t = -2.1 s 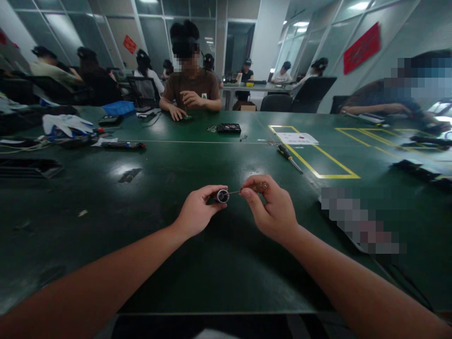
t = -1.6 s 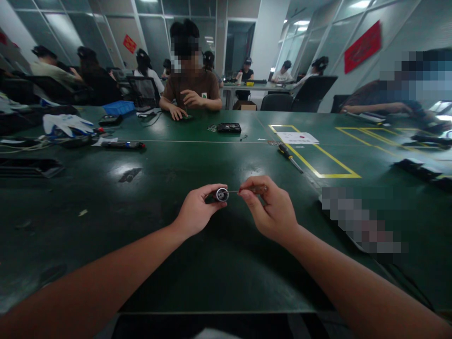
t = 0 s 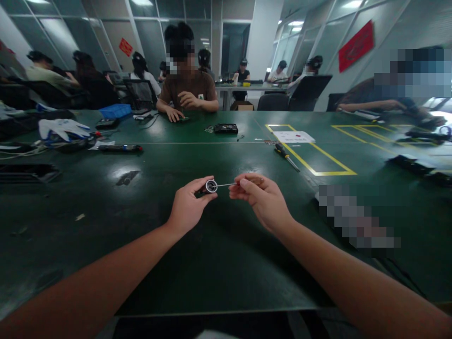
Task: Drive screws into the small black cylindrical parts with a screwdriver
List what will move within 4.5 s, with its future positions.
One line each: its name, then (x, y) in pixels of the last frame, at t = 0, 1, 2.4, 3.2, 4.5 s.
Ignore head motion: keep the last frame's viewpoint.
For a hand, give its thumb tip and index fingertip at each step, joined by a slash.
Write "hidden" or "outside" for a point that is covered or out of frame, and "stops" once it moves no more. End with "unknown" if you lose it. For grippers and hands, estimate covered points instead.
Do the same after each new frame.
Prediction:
left hand: (216, 194)/(215, 177) (212, 191)/(212, 177) (215, 195)/(208, 181) (213, 194)/(215, 188) (211, 192)/(213, 187)
right hand: (240, 180)/(236, 180) (235, 187)/(230, 184) (240, 181)/(239, 179) (236, 184)/(234, 181) (241, 176)/(239, 178)

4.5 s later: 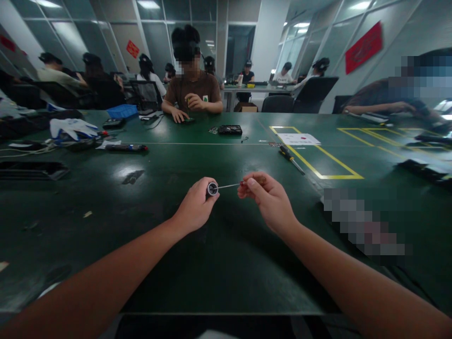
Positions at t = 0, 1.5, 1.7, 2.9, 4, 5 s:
right hand: (247, 178)/(245, 180) (237, 191)/(239, 189) (240, 189)/(238, 185) (246, 176)/(243, 182) stops

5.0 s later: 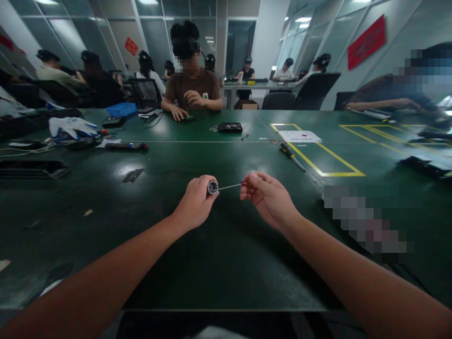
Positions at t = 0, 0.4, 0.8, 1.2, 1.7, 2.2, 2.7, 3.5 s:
left hand: (215, 191)/(216, 187) (214, 191)/(216, 187) (214, 191)/(216, 188) (215, 195)/(216, 193) (217, 199)/(215, 189) (217, 197)/(214, 189) (215, 197)/(213, 189) (213, 200)/(217, 192)
right hand: (249, 172)/(245, 180) (246, 179)/(245, 183) (241, 186)/(239, 187) (236, 190)/(234, 191) (238, 186)/(236, 189) (245, 179)/(244, 184) (237, 189)/(236, 190) (250, 177)/(248, 180)

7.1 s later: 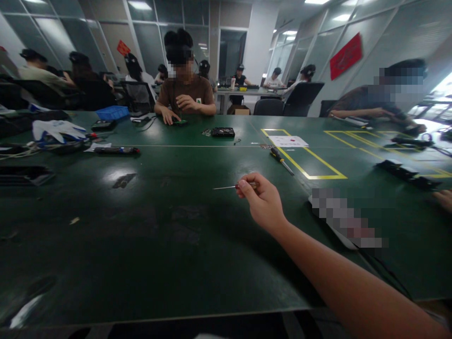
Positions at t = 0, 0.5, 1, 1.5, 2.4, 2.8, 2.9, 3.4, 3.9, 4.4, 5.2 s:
small black cylinder with silver rim: hidden hidden (80, 188) (215, 188) (212, 192) stops
small screwdriver with clear handle and red collar: (242, 186) (242, 187) (240, 184) (257, 175) (236, 191) (235, 193) (235, 194) (237, 192) (234, 193) (234, 193) (238, 189)
right hand: (238, 181)/(237, 185) (239, 181)/(237, 185) (239, 178)/(240, 182) (258, 168)/(256, 172) (234, 195)/(233, 191) (233, 197)/(231, 193) (233, 197)/(230, 194) (232, 195)/(230, 191) (232, 197)/(228, 194) (228, 197)/(227, 192) (235, 192)/(232, 186)

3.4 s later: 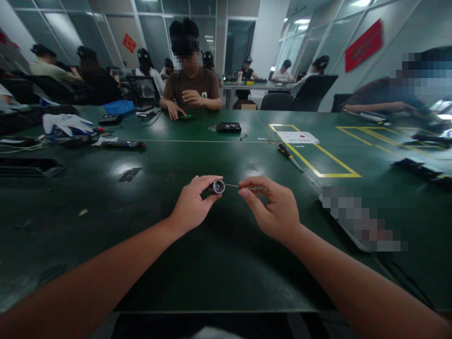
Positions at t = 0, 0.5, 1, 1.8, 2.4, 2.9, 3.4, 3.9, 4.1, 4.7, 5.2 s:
small black cylinder with silver rim: (218, 186) (217, 185) (217, 187) (217, 187) (216, 186) (218, 187) (218, 186) (218, 186) (218, 187) (217, 185) (215, 195)
left hand: (218, 193)/(224, 178) (216, 191)/(224, 176) (221, 198)/(222, 180) (216, 193)/(222, 181) (217, 192)/(222, 179) (217, 191)/(223, 179) (217, 191)/(224, 178) (218, 192)/(224, 179) (218, 192)/(224, 178) (218, 191)/(220, 175) (217, 202)/(219, 188)

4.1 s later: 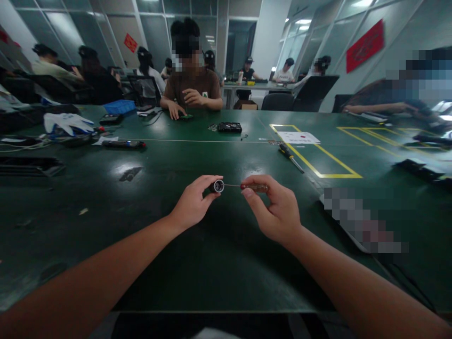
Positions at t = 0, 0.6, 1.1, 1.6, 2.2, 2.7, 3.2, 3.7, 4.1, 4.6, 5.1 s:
small black cylinder with silver rim: (218, 186) (218, 185) (215, 195) (212, 188) (212, 189) (213, 189) (214, 191) (213, 189) (212, 188) (212, 188) (210, 185)
small screwdriver with clear handle and red collar: (249, 186) (246, 186) (243, 190) (243, 191) (240, 193) (241, 194) (239, 197) (241, 196) (233, 202) (239, 196) (231, 201)
left hand: (218, 192)/(224, 178) (219, 191)/(220, 175) (218, 202)/(220, 188) (218, 194)/(219, 184) (218, 193)/(219, 188) (217, 194)/(220, 188) (216, 194)/(220, 188) (215, 193)/(219, 186) (214, 192)/(218, 186) (215, 192)/(219, 185) (213, 190)/(216, 182)
right hand: (245, 190)/(241, 185) (242, 189)/(238, 185) (239, 192)/(235, 188) (239, 193)/(235, 190) (238, 196)/(234, 191) (238, 198)/(233, 194) (236, 201)/(231, 197) (238, 199)/(233, 195) (232, 207)/(225, 202) (236, 200)/(231, 197) (230, 210)/(219, 205)

